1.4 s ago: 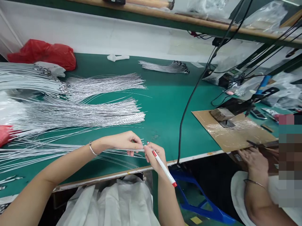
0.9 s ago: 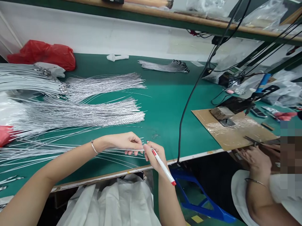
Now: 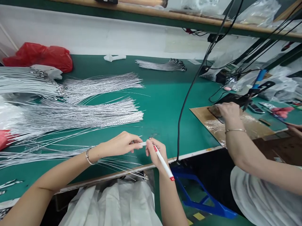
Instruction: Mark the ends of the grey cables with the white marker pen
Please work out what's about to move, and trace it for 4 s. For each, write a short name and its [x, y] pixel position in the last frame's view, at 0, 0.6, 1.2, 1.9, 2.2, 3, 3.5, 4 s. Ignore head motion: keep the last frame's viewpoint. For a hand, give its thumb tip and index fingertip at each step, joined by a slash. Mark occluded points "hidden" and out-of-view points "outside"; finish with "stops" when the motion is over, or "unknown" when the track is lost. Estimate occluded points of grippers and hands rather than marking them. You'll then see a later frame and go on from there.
white marker pen with red end: [163, 162] [160, 157] [163, 162] [125, 161] [144, 157] [127, 163] [162, 163] [170, 151]
bundle of grey cables: [61, 156] [71, 154] [68, 151] [92, 155] [111, 148] [79, 159] [76, 155] [74, 153]
left hand: [144, 145]/[143, 150] [144, 141]/[141, 147] [115, 173]/[122, 140] [118, 152]/[116, 153] [80, 153]/[77, 155] [87, 157]/[88, 145] [113, 149]/[111, 152] [117, 149]/[109, 154]
right hand: [147, 141]/[148, 153] [149, 139]/[146, 141] [154, 145]/[152, 141] [122, 151]/[122, 150] [137, 149]/[140, 150] [118, 155]/[125, 154] [156, 146]/[155, 143] [160, 132]/[157, 125]

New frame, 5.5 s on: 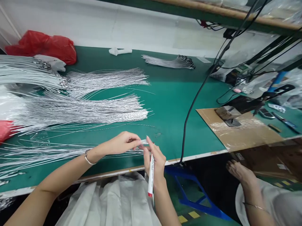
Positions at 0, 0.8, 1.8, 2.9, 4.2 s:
white marker pen with red end: [151, 175] [163, 168] [164, 164] [164, 156] [159, 155]
left hand: [144, 142]/[141, 150] [145, 150]/[142, 155] [144, 148]/[135, 156] [145, 144]/[142, 146] [143, 141]/[141, 147]
right hand: [146, 149]/[148, 137] [147, 144]/[150, 158] [145, 143]/[149, 154] [145, 137]/[149, 147] [142, 137]/[144, 145]

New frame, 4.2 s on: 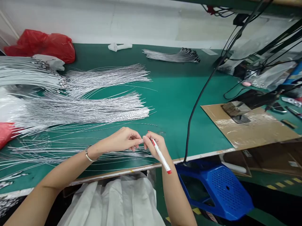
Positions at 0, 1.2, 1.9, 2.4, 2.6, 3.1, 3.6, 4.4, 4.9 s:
white marker pen with red end: [161, 156] [155, 169] [164, 159] [162, 151] [161, 151] [160, 163] [154, 160] [167, 139] [166, 140]
small bunch of grey cables: [80, 146] [79, 146] [79, 145] [79, 143] [80, 142] [85, 138] [90, 136] [96, 136] [95, 136]
left hand: [144, 141]/[142, 147] [146, 139]/[145, 143] [143, 143]/[139, 150] [144, 141]/[139, 148] [144, 139]/[139, 147] [147, 136]/[142, 144] [150, 135]/[144, 141] [147, 137]/[141, 142] [147, 137]/[141, 142]
right hand: [143, 137]/[145, 145] [146, 144]/[147, 131] [143, 139]/[148, 148] [143, 136]/[147, 144] [143, 133]/[146, 143] [149, 140]/[146, 130] [149, 139]/[149, 129] [151, 131]/[152, 139] [150, 131]/[152, 140]

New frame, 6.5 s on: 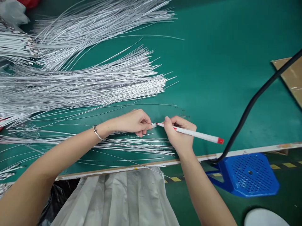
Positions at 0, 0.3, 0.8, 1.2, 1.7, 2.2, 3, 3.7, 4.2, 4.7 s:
small bunch of grey cables: [78, 133] [78, 133] [78, 134] [77, 134] [77, 134] [76, 135] [77, 135] [74, 139] [72, 143] [72, 144]

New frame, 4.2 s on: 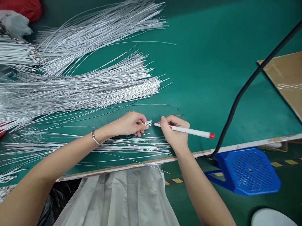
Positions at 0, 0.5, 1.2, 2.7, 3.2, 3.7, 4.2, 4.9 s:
white marker pen with red end: [186, 130] [184, 130] [185, 130] [182, 130] [185, 130] [212, 137] [220, 156] [186, 160]
bundle of grey cables: [99, 146] [99, 146] [99, 146] [99, 146] [99, 146] [99, 146] [99, 146] [73, 148]
small bunch of grey cables: [73, 143] [74, 142] [75, 141] [65, 151] [61, 152] [34, 148] [15, 154] hidden
left hand: [151, 128]/[148, 129] [151, 128]/[147, 130] [152, 129]/[147, 130] [153, 128]/[147, 130] [153, 127]/[146, 130] [143, 81]/[139, 90] [133, 108]/[132, 92] [132, 176]/[137, 139]
right hand: [162, 118]/[164, 130] [159, 118]/[162, 130] [161, 118]/[164, 130] [160, 117]/[162, 129] [162, 117]/[163, 129] [211, 113]/[191, 110] [218, 123]/[193, 121] [173, 134]/[166, 129]

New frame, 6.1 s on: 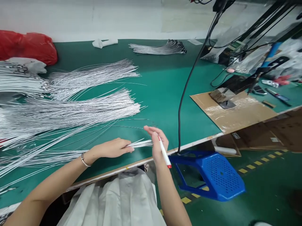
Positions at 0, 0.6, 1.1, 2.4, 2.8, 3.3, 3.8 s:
white marker pen with red end: [164, 152] [157, 157] [158, 158] [155, 156] [156, 157] [153, 159] [155, 160]
bundle of grey cables: [73, 155] [66, 158] [65, 159] [64, 157] stops
left hand: [135, 149]/[126, 153] [138, 144]/[133, 150] [136, 138]/[134, 144] [138, 143]/[132, 150] [137, 146]/[132, 152] [139, 147]/[133, 149] [138, 146]/[130, 149]
right hand: [153, 133]/[148, 130] [139, 142]/[140, 149] [140, 140]/[142, 151] [140, 139]/[141, 147] [138, 140]/[140, 151] [136, 144]/[139, 151] [138, 144]/[141, 154]

